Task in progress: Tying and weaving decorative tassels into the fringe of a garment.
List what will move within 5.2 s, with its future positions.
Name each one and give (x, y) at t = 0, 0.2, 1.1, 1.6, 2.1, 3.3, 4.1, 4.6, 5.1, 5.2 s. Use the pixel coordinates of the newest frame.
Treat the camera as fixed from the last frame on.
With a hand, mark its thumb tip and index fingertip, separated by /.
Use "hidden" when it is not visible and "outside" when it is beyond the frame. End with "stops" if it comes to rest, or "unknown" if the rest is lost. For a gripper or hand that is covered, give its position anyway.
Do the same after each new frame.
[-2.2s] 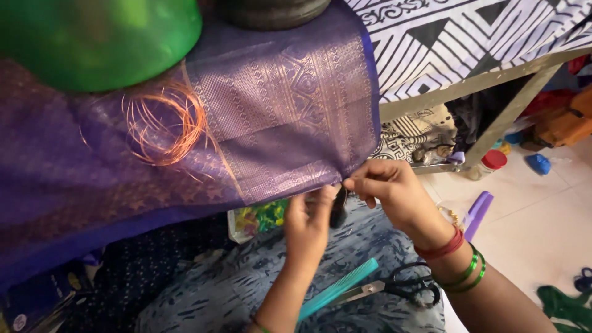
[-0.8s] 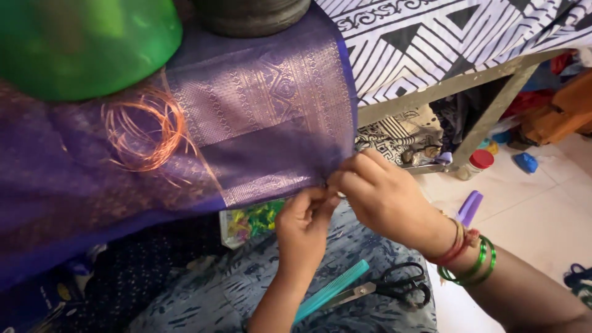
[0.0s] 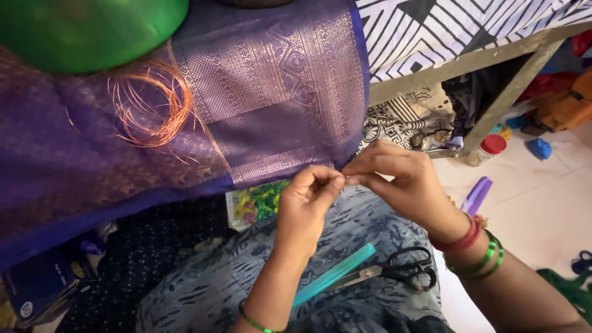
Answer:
dark green thread bundle: hidden (349, 204) hidden hidden (337, 178) (337, 195) (330, 199) (325, 201) (332, 190) (331, 181)
left hand: (340, 181)/(339, 178) (346, 186)/(343, 186) (340, 185)/(337, 185) (341, 189)/(339, 189) (350, 197)/(344, 191) (345, 183)/(342, 174) (321, 185)/(315, 178) (324, 178)/(318, 180) (323, 190)/(321, 188) (333, 194)/(334, 189)
right hand: (353, 179)/(349, 170) (357, 167)/(355, 164) (353, 186)/(352, 179) (360, 164)/(353, 163) (357, 173)/(359, 170) (361, 186)/(361, 181) (332, 187)/(323, 173) (357, 174)/(356, 173) (353, 193)/(350, 191) (348, 204)/(343, 200)

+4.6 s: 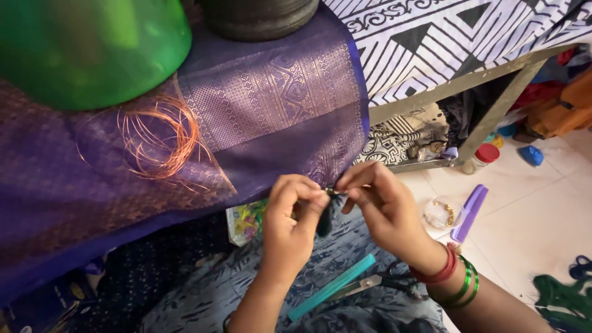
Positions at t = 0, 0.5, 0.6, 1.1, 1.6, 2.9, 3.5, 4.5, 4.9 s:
black-handled scissors: (380, 280) (380, 280) (380, 280) (370, 268) (425, 277) (428, 202) (412, 167) (388, 167) (399, 222)
dark green thread bundle: (325, 218) (330, 205) (329, 197) (321, 185) hidden (316, 194) (321, 204) (324, 189) (317, 236)
purple saree with gold border: (205, 143) (207, 149) (210, 151) (186, 131) (194, 141) (198, 134) (195, 137) (193, 134) (193, 130)
left hand: (322, 196)/(317, 198) (321, 206)/(319, 204) (331, 209)/(332, 205) (317, 176)/(314, 176) (314, 181)/(309, 182) (314, 168)/(313, 160) (314, 171)/(324, 166) (321, 178)/(331, 179) (310, 226)/(317, 228)
right hand: (355, 190)/(354, 190) (351, 208)/(348, 207) (347, 219)/(342, 216) (410, 283)/(388, 267) (451, 298)/(435, 294) (443, 239)/(448, 220) (439, 212)/(441, 169) (409, 212)/(419, 179) (426, 255)/(429, 236)

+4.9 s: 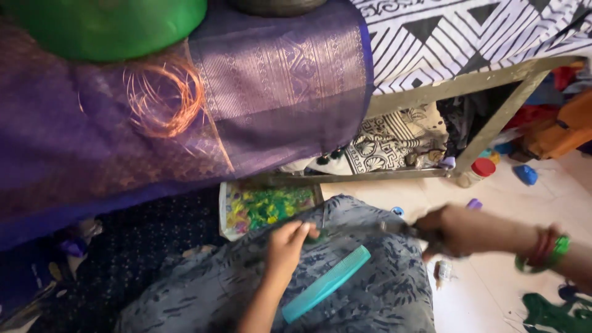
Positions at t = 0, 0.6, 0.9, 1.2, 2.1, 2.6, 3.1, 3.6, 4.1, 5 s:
black-handled scissors: (396, 228) (375, 274) (364, 300) stops
dark green thread bundle: (314, 237) (303, 255) (288, 255) (289, 257) (404, 188) (366, 229) (345, 244) stops
navy blue thread bundle: hidden hidden hidden hidden hidden hidden outside outside outside (590, 279)
purple saree with gold border: (207, 111) (207, 111) (207, 111) (207, 111) (229, 123) (223, 112) stops
left hand: (308, 226)/(314, 229) (284, 227)/(300, 229) (264, 234)/(280, 235) (276, 241)/(290, 243) (346, 168)/(350, 164) (363, 220)/(361, 194) (283, 253)/(284, 242) (279, 239)/(278, 229) (330, 252)/(331, 247) (315, 251)/(310, 254)
right hand: (422, 261)/(426, 243) (317, 267)/(306, 250) (296, 242)/(288, 240) (299, 216)/(281, 220) (417, 202)/(415, 188) (382, 233)/(375, 220) (394, 242)/(392, 231) (501, 314)/(505, 315) (509, 278)/(510, 276) unknown

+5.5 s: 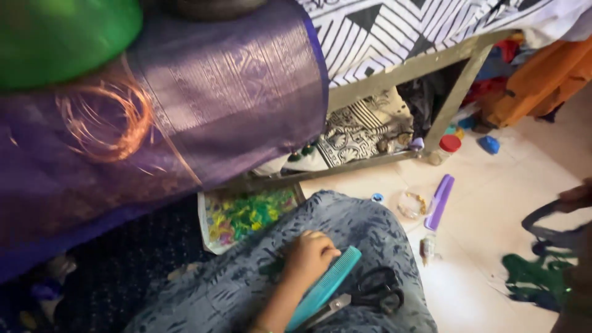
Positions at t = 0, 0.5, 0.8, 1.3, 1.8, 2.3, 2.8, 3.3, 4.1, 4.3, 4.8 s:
teal comb: (324, 289) (324, 289) (324, 289) (324, 289) (324, 289) (333, 287) (379, 202) (420, 195) (387, 200) (431, 198) (425, 192)
navy blue thread bundle: (546, 217) (443, 213) (386, 231) (314, 256) (329, 242) (323, 238) (309, 227) (323, 229) (317, 235) stops
left hand: (337, 251)/(329, 248) (196, 319)/(193, 305) (310, 273)/(309, 255) (256, 252)/(263, 239) (231, 264)/(237, 252) (227, 260)/(231, 253) (225, 251)/(232, 248) (221, 261)/(224, 264) (222, 267)/(226, 268) (221, 269)/(221, 273) (223, 267)/(224, 273)
right hand: outside/(573, 201) (482, 169)/(480, 163) (331, 263)/(326, 258) (365, 260)/(365, 263) (420, 208)/(415, 205) (340, 286)/(335, 282) (396, 227)/(400, 204) (427, 218)/(427, 208) (412, 222)/(413, 210) (427, 224)/(429, 208) (425, 213)/(430, 205)

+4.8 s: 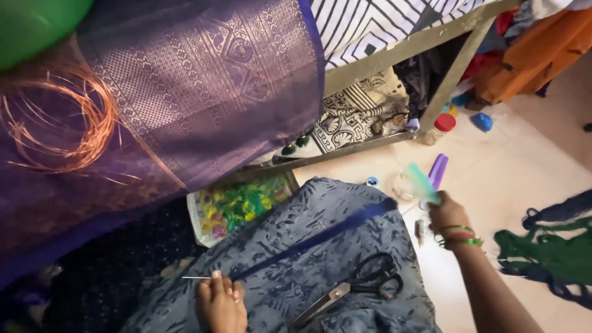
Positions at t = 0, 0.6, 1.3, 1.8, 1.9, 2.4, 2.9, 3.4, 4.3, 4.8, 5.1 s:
teal comb: (424, 185) (395, 199) (300, 300) stops
navy blue thread bundle: (316, 240) (314, 241) (338, 234) (357, 198) (392, 175) (333, 206) (316, 208) (320, 210) (324, 211) stops
purple saree with gold border: (134, 120) (134, 120) (134, 120) (134, 120) (134, 120) (137, 133) (142, 139) (147, 142) stops
left hand: (217, 274)/(219, 281) (215, 276)/(217, 280) (299, 253)/(298, 244) (319, 228)/(311, 233) (307, 228)/(301, 232) (276, 179)/(276, 174) (297, 197)/(292, 187) (299, 201)/(295, 190) (306, 201)/(302, 183) stops
right hand: (424, 206)/(428, 197) (417, 222)/(419, 213) (330, 261)/(318, 239) (482, 101)/(472, 106) (508, 80)/(502, 84) (361, 170)/(353, 164) (333, 191)/(325, 194) (334, 190)/(326, 193) (333, 192)/(329, 200) (338, 189)/(335, 199) (342, 190)/(335, 190)

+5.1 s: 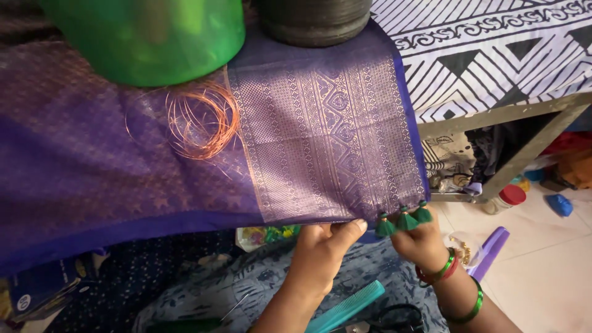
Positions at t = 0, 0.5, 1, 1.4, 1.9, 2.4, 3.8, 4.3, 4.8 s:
navy blue thread bundle: (372, 237) (356, 239) (357, 233) (357, 228) (359, 227) (367, 229) (458, 125) (473, 185) (465, 279)
left hand: (361, 224)/(359, 206) (354, 202)/(355, 199) (343, 201)/(353, 216) (352, 204)/(354, 203) (349, 203)/(357, 202) (352, 205)/(358, 198) (346, 192)/(355, 200) (342, 191)/(349, 198) (349, 211)/(353, 201)
right hand: (389, 222)/(383, 220) (369, 231)/(362, 232) (360, 224)/(352, 227) (374, 197)/(363, 204) (367, 209)/(365, 212) (369, 203)/(370, 189) (538, 103)/(525, 99) unknown

